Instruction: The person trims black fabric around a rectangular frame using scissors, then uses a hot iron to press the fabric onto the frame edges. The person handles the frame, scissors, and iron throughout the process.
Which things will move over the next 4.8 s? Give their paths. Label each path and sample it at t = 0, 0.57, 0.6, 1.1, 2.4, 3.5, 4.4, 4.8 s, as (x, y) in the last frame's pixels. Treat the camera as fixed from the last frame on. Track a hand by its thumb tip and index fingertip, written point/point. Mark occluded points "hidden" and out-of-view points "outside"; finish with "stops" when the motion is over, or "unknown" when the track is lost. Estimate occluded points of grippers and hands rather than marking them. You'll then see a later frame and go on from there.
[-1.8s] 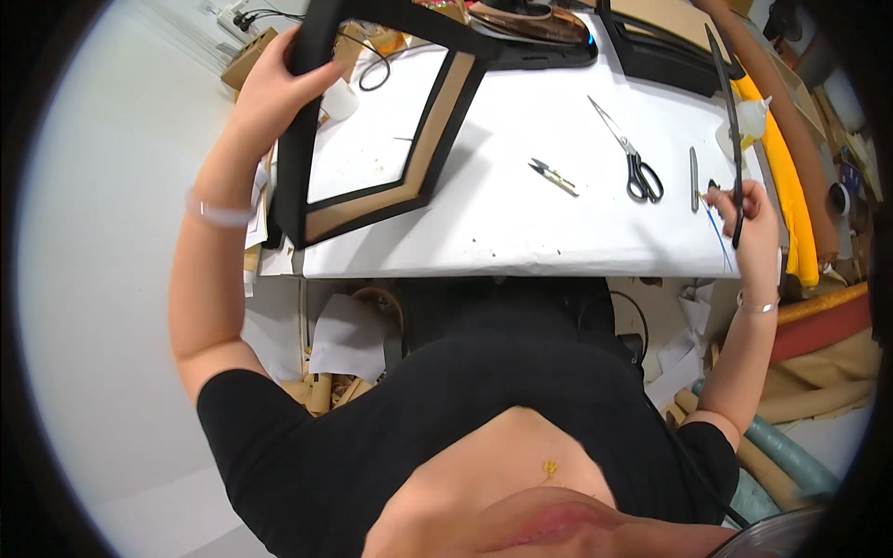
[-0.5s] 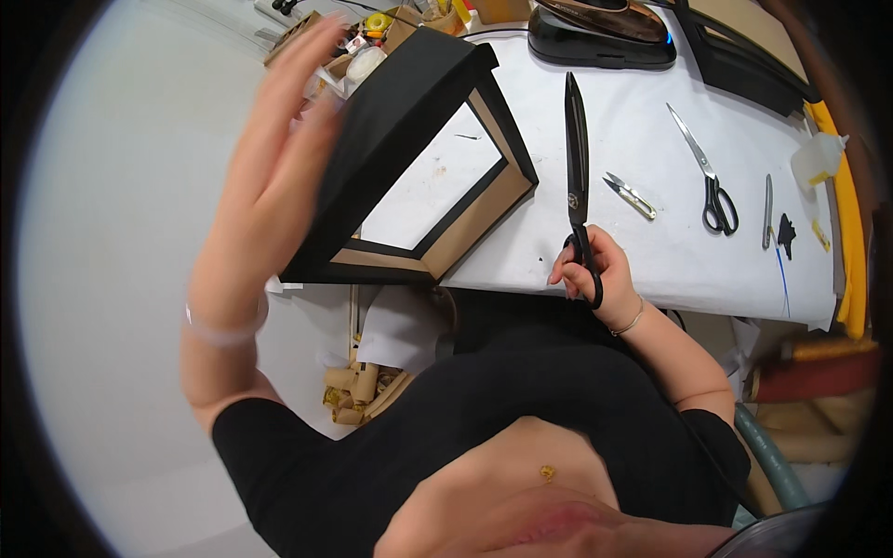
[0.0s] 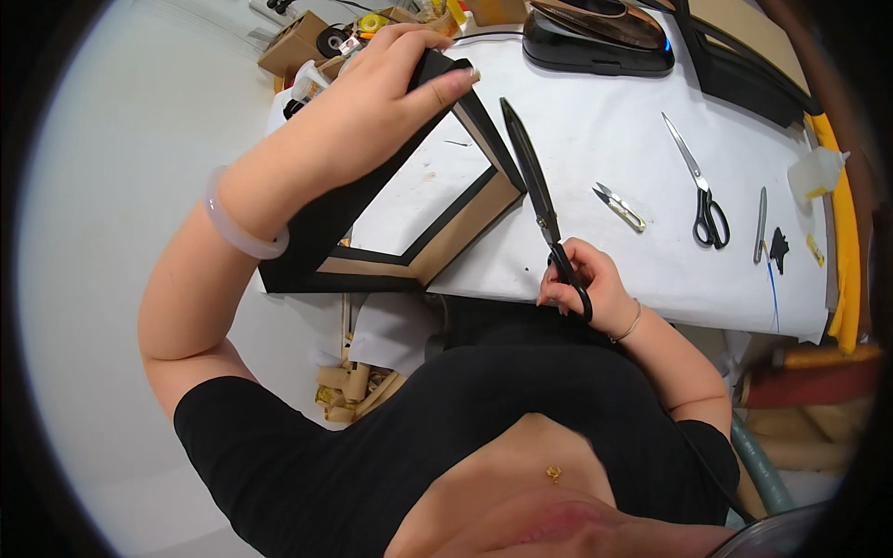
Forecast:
black fabric-covered rectangular frame: (402, 188) (378, 171) (378, 169) (377, 161) (377, 160) (392, 178) (384, 181) (374, 192)
large black tailor's scissors: (547, 220) (510, 171) (510, 170) (507, 165) (512, 162) (533, 145) (419, 228) (377, 242)
left hand: (450, 71)/(449, 40) (382, 56)/(415, 28) (382, 57)/(415, 28) (386, 59)/(411, 29) (394, 52)/(415, 25) (266, 214)/(303, 188) (271, 191)/(314, 192) (274, 211)/(314, 210)
right hand: (545, 289)/(556, 275) (520, 236)/(532, 216) (520, 235)/(531, 215) (520, 231)/(530, 206) (521, 233)/(540, 208) (526, 202)/(541, 197) (428, 290)/(459, 268) (387, 310)/(424, 275)

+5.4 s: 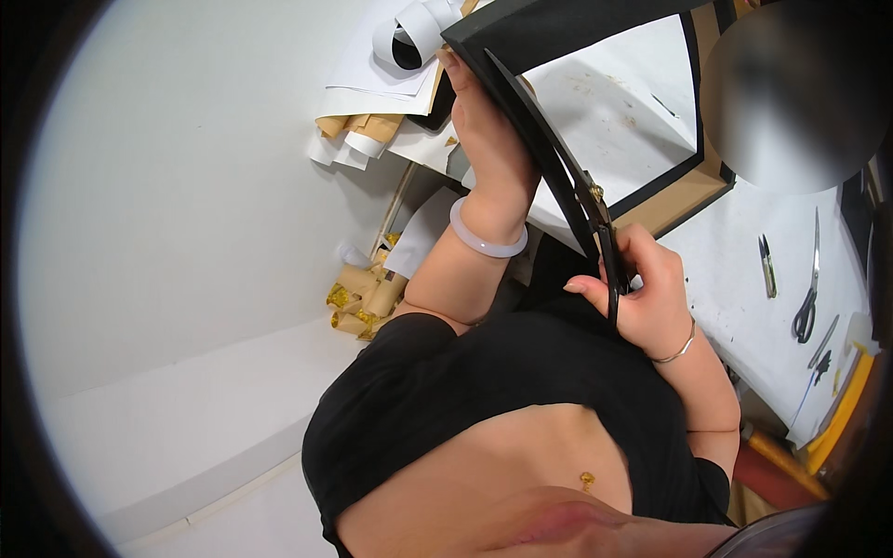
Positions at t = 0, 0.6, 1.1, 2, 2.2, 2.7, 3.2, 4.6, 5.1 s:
black fabric-covered rectangular frame: (600, 112) (599, 114) (620, 113) (691, 117) (717, 141) (717, 150) (713, 158) (713, 147) (713, 147)
large black tailor's scissors: (589, 198) (590, 203) (608, 215) (655, 257) (675, 271) (722, 320) (747, 333) (681, 292) (690, 285)
left hand: (443, 59)/(504, 95) (444, 70)/(502, 103) (466, 47)/(523, 92) (530, 36)/outside (553, 115)/(601, 60) (620, 173)/(629, 69) (608, 191)/(614, 75) (598, 231)/(633, 250) (603, 239)/(632, 258)
right hand: (565, 291)/(620, 269) (570, 278)/(623, 263) (585, 301)/(634, 283) (620, 326)/(674, 300) (631, 335)/(683, 310) (651, 365)/(697, 336) (678, 376)/(716, 354) (717, 399)/(703, 353) (750, 392)/(714, 349)

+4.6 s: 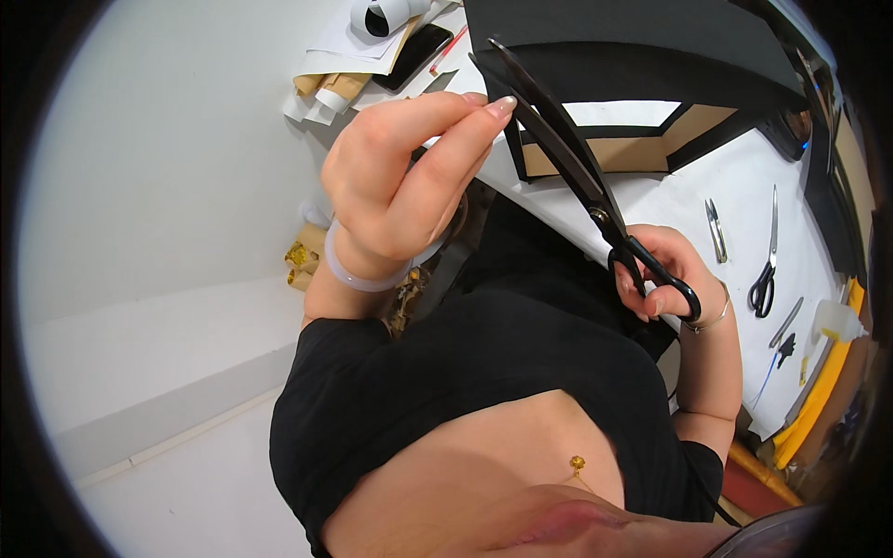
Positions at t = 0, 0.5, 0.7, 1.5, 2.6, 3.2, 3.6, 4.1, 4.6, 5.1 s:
large black tailor's scissors: (597, 206) (601, 193) (604, 191) (609, 179) (613, 169) (605, 187) (807, 341) (776, 492) (790, 437) (795, 299)
small black fabric scrap: hidden (503, 95) (504, 93) (507, 98) (505, 96) (499, 119) (687, 266) (787, 347) hidden hidden
left hand: (484, 115)/(496, 106) (491, 124)/(497, 114) (498, 125)/(500, 113) (500, 126)/(501, 119) (506, 127)/(501, 120) (501, 163)/(496, 156) (670, 265)/(695, 268) (791, 339)/(791, 333) (812, 359)/(833, 351) outside
right hand: (646, 317)/(631, 279) (679, 295)/(641, 270) (684, 289)/(643, 266) (692, 289)/(654, 249) (701, 277)/(673, 241) (659, 303)/(675, 265) (779, 419)/(756, 378) (747, 510)/(745, 485) (767, 447)/(758, 432) (758, 324)/(747, 325)

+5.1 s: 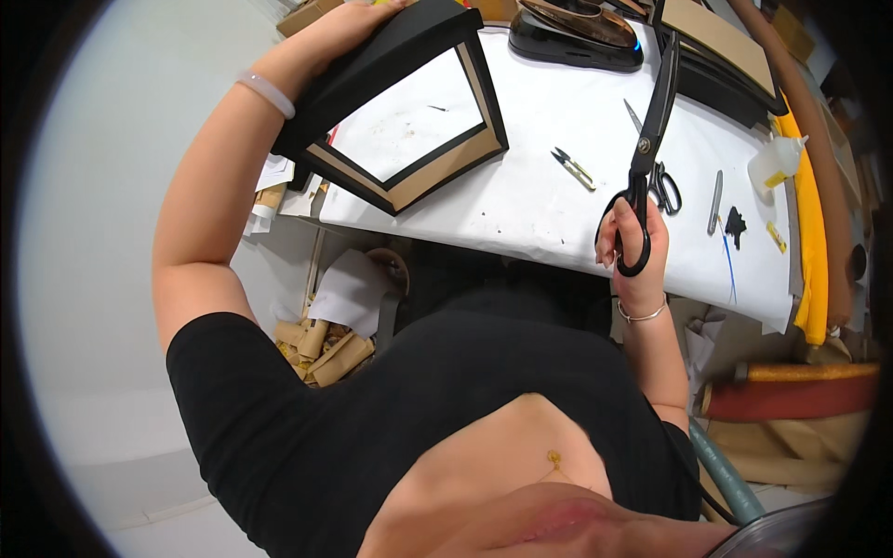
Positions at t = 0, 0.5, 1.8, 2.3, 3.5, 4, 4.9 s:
black fabric-covered rectangular frame: (395, 105) (404, 107) (379, 142) (384, 143) (366, 137) (380, 132) (388, 127)
large black tailor's scissors: (645, 153) (636, 155) (445, 210) (409, 189) (404, 143) (393, 140) (380, 138)
left hand: (395, 1)/(385, 31) (285, 108)/(314, 113) (303, 143)/(307, 126) (296, 131)/(298, 132) (271, 119)/(300, 119) (289, 137)/(293, 137) (290, 119)/(305, 117)
right hand: (619, 201)/(616, 213) (603, 198)/(606, 211) (443, 265)/(474, 251) (416, 244)/(449, 220) (415, 180)/(438, 164) (407, 176)/(431, 157) (400, 172)/(423, 155)

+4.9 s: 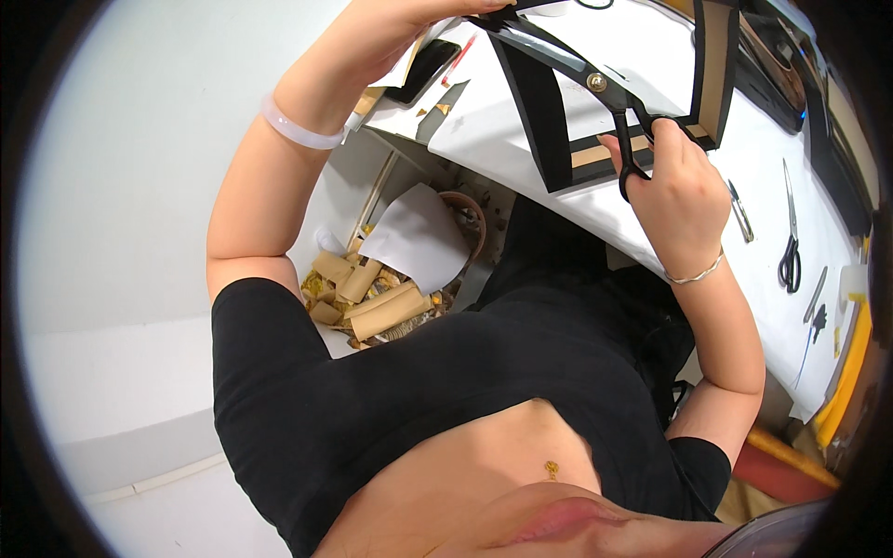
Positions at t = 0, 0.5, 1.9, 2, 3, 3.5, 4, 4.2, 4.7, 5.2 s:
black fabric-covered rectangular frame: (614, 77) (616, 73) (649, 94) (649, 94) (649, 94) (649, 94) (649, 94) (649, 94) (641, 91) (631, 73)
large black tailor's scissors: (596, 84) (616, 82) (795, 158) (800, 161) (760, 244) stops
small black fabric scrap: hidden hidden (559, 43) (558, 45) (660, 214) (771, 301) (814, 307) (814, 314) hidden hidden
left hand: outside/(506, 5) outside (525, 53)/outside (523, 65)/outside (627, 248)/(632, 99) (756, 257)/(770, 290) (676, 270)/(706, 195) (517, 220)/(438, 161) (502, 118)/(518, 109) (485, 61)/(501, 54)
right hand: (612, 140)/(657, 138) (639, 143)/(679, 153) (754, 201)/(768, 213) (761, 207)/(773, 220) (747, 281)/(757, 279) (787, 304)/(772, 290) (819, 308)/(818, 316) (814, 313)/(818, 326) (808, 180)/(790, 152) (762, 101)/(724, 89)

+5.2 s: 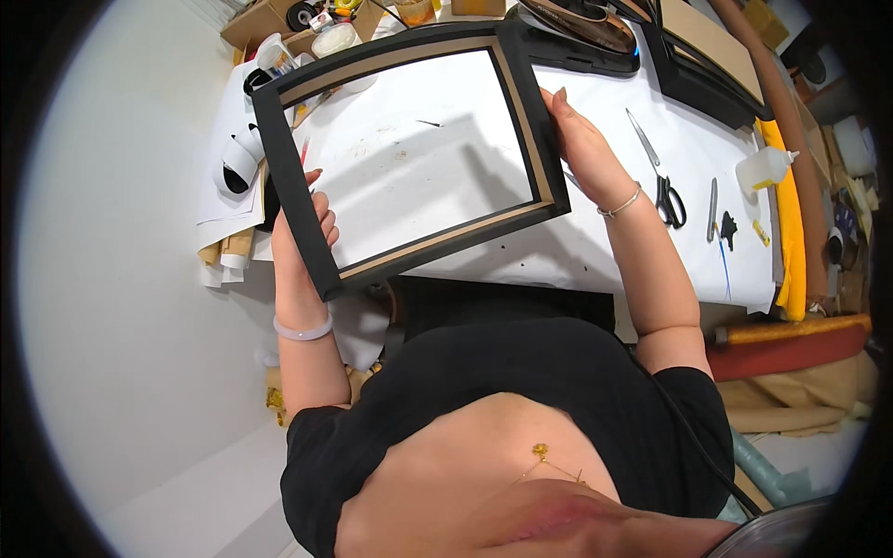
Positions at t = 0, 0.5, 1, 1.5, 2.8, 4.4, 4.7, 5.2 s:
black fabric-covered rectangular frame: (412, 156) (424, 178) (426, 176) (422, 188) (425, 191) hidden (423, 195) (418, 191)
black and copper iron: (583, 21) (583, 21) (591, 24) (576, 42) (560, 119) (530, 203) (582, 151) (568, 114)
left hand: (306, 193)/(319, 173) (294, 200)/(339, 184) (352, 140)/(347, 117) (403, 118)/(410, 106) (406, 115)/(408, 106) unknown
right hand: (560, 90)/(527, 91) (519, 120)/(507, 136) (596, 1)/outside (560, 11)/outside (547, 98)/(560, 70) (534, 194)/(543, 149) (580, 138)/(596, 102) (573, 103)/(591, 75)

